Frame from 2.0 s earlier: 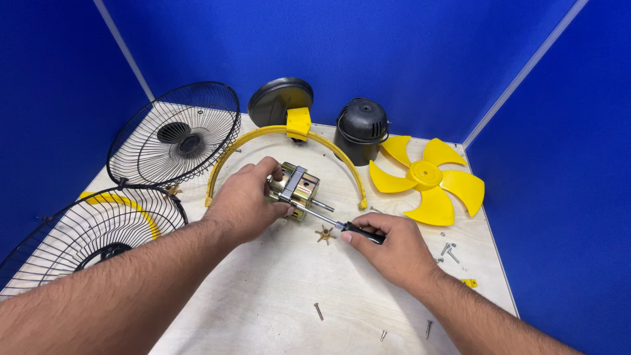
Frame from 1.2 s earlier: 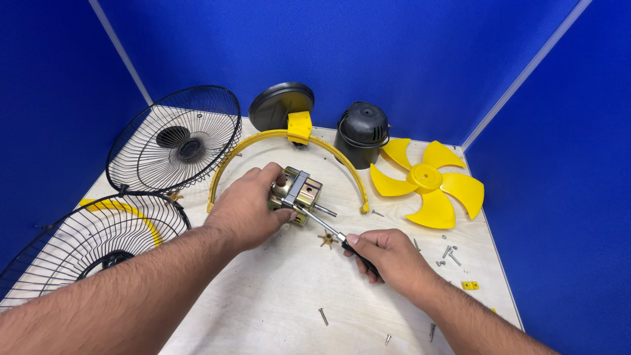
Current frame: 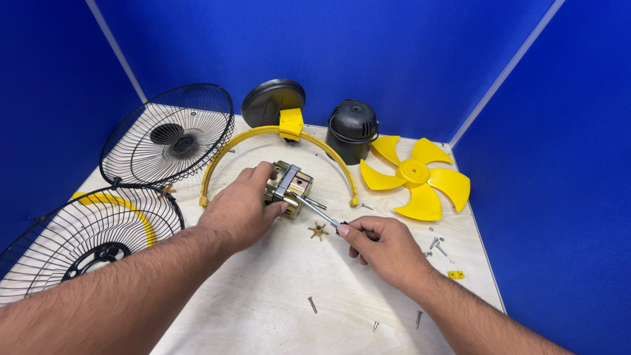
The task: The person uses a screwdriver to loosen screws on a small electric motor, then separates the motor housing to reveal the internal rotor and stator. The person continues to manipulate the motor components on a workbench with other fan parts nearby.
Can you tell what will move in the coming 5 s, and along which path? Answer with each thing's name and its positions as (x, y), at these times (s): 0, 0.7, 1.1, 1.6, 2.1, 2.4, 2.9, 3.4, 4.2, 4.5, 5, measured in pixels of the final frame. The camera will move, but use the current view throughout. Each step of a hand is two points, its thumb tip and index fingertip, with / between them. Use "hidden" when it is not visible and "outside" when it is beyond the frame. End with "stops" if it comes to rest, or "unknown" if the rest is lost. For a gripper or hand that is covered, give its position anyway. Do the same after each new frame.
right hand: (340, 234)/(344, 242) (336, 238)/(340, 244) (337, 238)/(338, 248) (339, 233)/(341, 250) (339, 230)/(333, 250) (338, 230)/(334, 250) (340, 228)/(333, 249) (339, 228)/(332, 250) (350, 231)/(342, 231) (346, 235)/(344, 229) (371, 215)/(357, 218)

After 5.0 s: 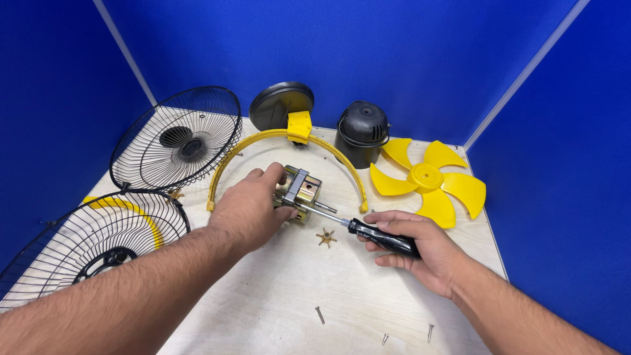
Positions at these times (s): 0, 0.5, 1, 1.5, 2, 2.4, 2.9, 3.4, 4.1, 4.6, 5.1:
black-handled screwdriver: (355, 227) (358, 219) (358, 222) (359, 217) (359, 221) (363, 222) (364, 217) (366, 218) (366, 215) stops
left hand: (290, 213)/(279, 181) (292, 214)/(279, 179) (292, 214)/(277, 177) (293, 215)/(280, 178) (293, 215)/(279, 182) (292, 209)/(283, 183) (292, 208)/(283, 173) (292, 202)/(287, 173) (288, 200)/(283, 170) stops
right hand: (382, 220)/(367, 222) (380, 213)/(381, 218) (397, 210)/(390, 214) (395, 206)/(392, 205) (393, 212)/(390, 215) (402, 204)/(400, 207) (421, 201)/(404, 212) (403, 205)/(401, 218) (411, 207)/(398, 203) stops

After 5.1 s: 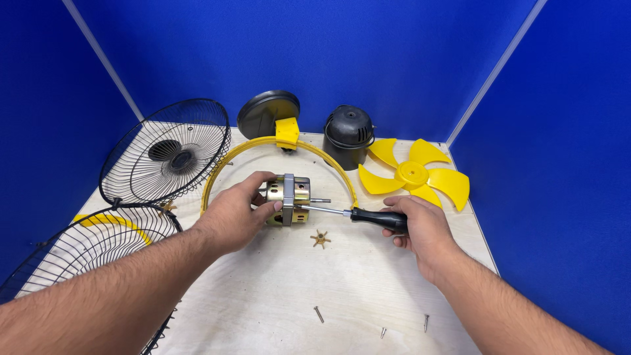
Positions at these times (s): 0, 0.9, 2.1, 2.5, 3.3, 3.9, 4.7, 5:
right hand: (399, 206)/(384, 205) (386, 209)/(387, 211) (395, 203)/(391, 209) (392, 208)/(386, 214) (386, 208)/(385, 213) (391, 217)/(383, 228) (389, 211)/(386, 219) (394, 209)/(389, 217)

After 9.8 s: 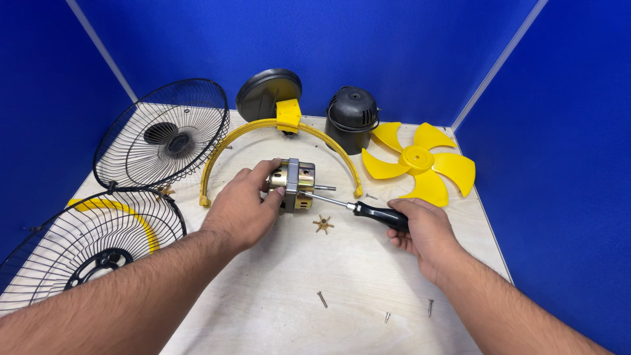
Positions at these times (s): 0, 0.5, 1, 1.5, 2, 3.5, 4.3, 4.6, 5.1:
left hand: (278, 190)/(274, 162) (276, 185)/(272, 163) (276, 182)/(272, 162) (276, 181)/(271, 163) (277, 180)/(271, 163) (271, 191)/(263, 188) stops
right hand: (394, 202)/(389, 211) (397, 197)/(400, 193) (401, 194)/(397, 196) (399, 195)/(394, 193) (388, 196)/(386, 207) (396, 201)/(389, 206) (395, 187)/(391, 199) (393, 194)/(386, 195) (389, 201)/(380, 207)

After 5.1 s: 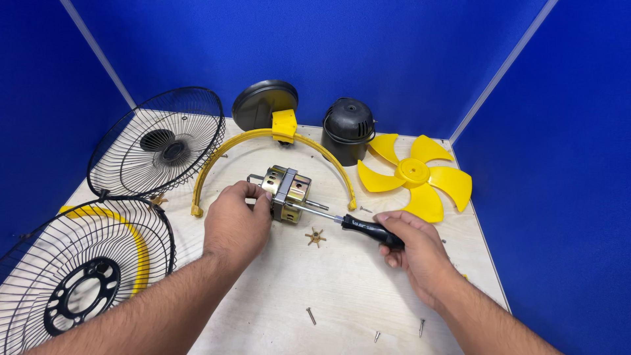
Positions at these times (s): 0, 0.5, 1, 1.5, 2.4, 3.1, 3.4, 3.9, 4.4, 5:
right hand: (383, 215)/(375, 221) (364, 223)/(363, 243) (366, 230)/(366, 238) (396, 210)/(382, 228) (385, 214)/(382, 211) (391, 211)/(390, 212) (383, 218)/(389, 210) (380, 217)/(393, 208) (386, 216)/(389, 213) (385, 218)/(382, 221)

